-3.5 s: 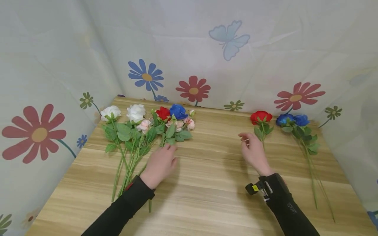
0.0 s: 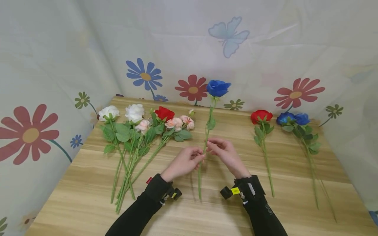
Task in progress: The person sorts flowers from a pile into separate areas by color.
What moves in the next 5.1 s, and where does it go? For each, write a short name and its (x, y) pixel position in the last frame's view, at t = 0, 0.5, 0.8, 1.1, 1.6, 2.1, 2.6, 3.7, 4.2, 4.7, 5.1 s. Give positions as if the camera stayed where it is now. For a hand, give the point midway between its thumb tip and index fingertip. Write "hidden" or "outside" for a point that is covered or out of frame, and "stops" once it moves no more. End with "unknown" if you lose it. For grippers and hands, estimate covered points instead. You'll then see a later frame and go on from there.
blue rose: (210, 123) (210, 125) (212, 126) (212, 126) (215, 127) (224, 130) (245, 132) (310, 137) (311, 140) stops
left hand: (207, 156) (209, 157) (210, 157) (210, 158) (205, 150) (201, 147) (208, 146) (220, 151) (220, 153) (219, 154) (213, 150)
right hand: (210, 141) (209, 143) (210, 143) (211, 143) (215, 142) (226, 143) (247, 144) (317, 151) unknown

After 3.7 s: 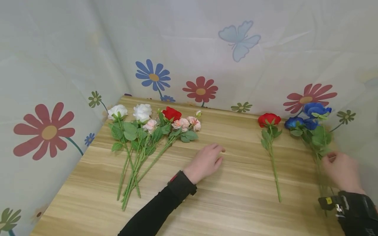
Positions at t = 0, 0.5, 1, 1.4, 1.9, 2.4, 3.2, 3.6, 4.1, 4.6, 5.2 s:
left hand: (226, 153) (226, 155) (225, 156) (219, 152) (206, 146) (192, 144) (172, 142) (169, 151) (166, 152) (167, 152) (172, 150)

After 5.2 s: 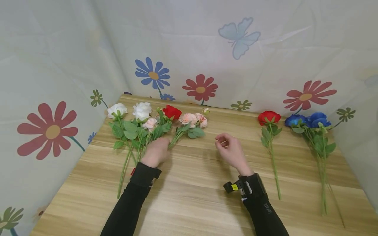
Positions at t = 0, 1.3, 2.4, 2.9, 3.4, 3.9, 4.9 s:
pink rose spray: (180, 134) (186, 132) (193, 114) (195, 115) (196, 115) (197, 120) (207, 131)
left hand: (172, 148) (167, 150) (193, 144) (198, 145) (200, 145) (201, 147) (195, 141)
right hand: (218, 140) (213, 143) (213, 144) (205, 154) (194, 165) (194, 168) (207, 175)

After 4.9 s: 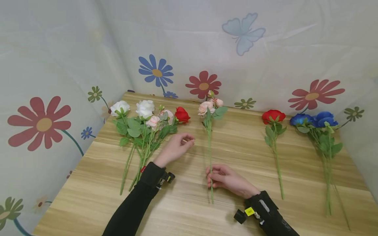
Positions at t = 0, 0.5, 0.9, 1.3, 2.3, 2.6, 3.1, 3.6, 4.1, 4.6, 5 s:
pink rose spray: (209, 130) (227, 134) (235, 136) (239, 138) (235, 140) stops
left hand: (197, 140) (198, 141) (198, 142) (198, 141) (197, 141) (197, 141) (191, 138) (176, 135) (164, 137) (151, 135) (146, 137)
right hand: (209, 174) (226, 177) (236, 176) (239, 176) (236, 160) (234, 159) (232, 149) (221, 142) (206, 138) (193, 141) (187, 142)

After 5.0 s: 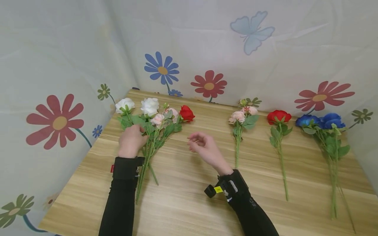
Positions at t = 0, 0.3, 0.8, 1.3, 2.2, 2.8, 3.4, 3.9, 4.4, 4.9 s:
white rose: (146, 127) (146, 127) (146, 127) (151, 122) (148, 108) (155, 104) (177, 110) (183, 114) (188, 119) (204, 120)
left hand: (150, 135) (151, 142) (151, 143) (155, 136) (156, 118) (162, 113) (181, 120) (189, 124) (193, 127) (194, 128)
right hand: (191, 140) (190, 141) (190, 142) (192, 141) (193, 141) (196, 140) (197, 141) (191, 149) (191, 153) (202, 148)

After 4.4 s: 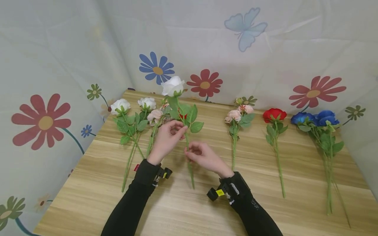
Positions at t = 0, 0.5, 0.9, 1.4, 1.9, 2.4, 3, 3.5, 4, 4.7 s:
white rose: (184, 119) (200, 119) (206, 126) (206, 131) (205, 132) (205, 134) (204, 134) stops
left hand: (189, 127) (190, 128) (189, 129) (188, 130) (189, 131) (188, 131) (188, 131) (188, 132) (178, 128) (160, 130)
right hand: (188, 153) (199, 148) (204, 145) (204, 145) (206, 145) (202, 154) (200, 157) (199, 155) (202, 146) (192, 144)

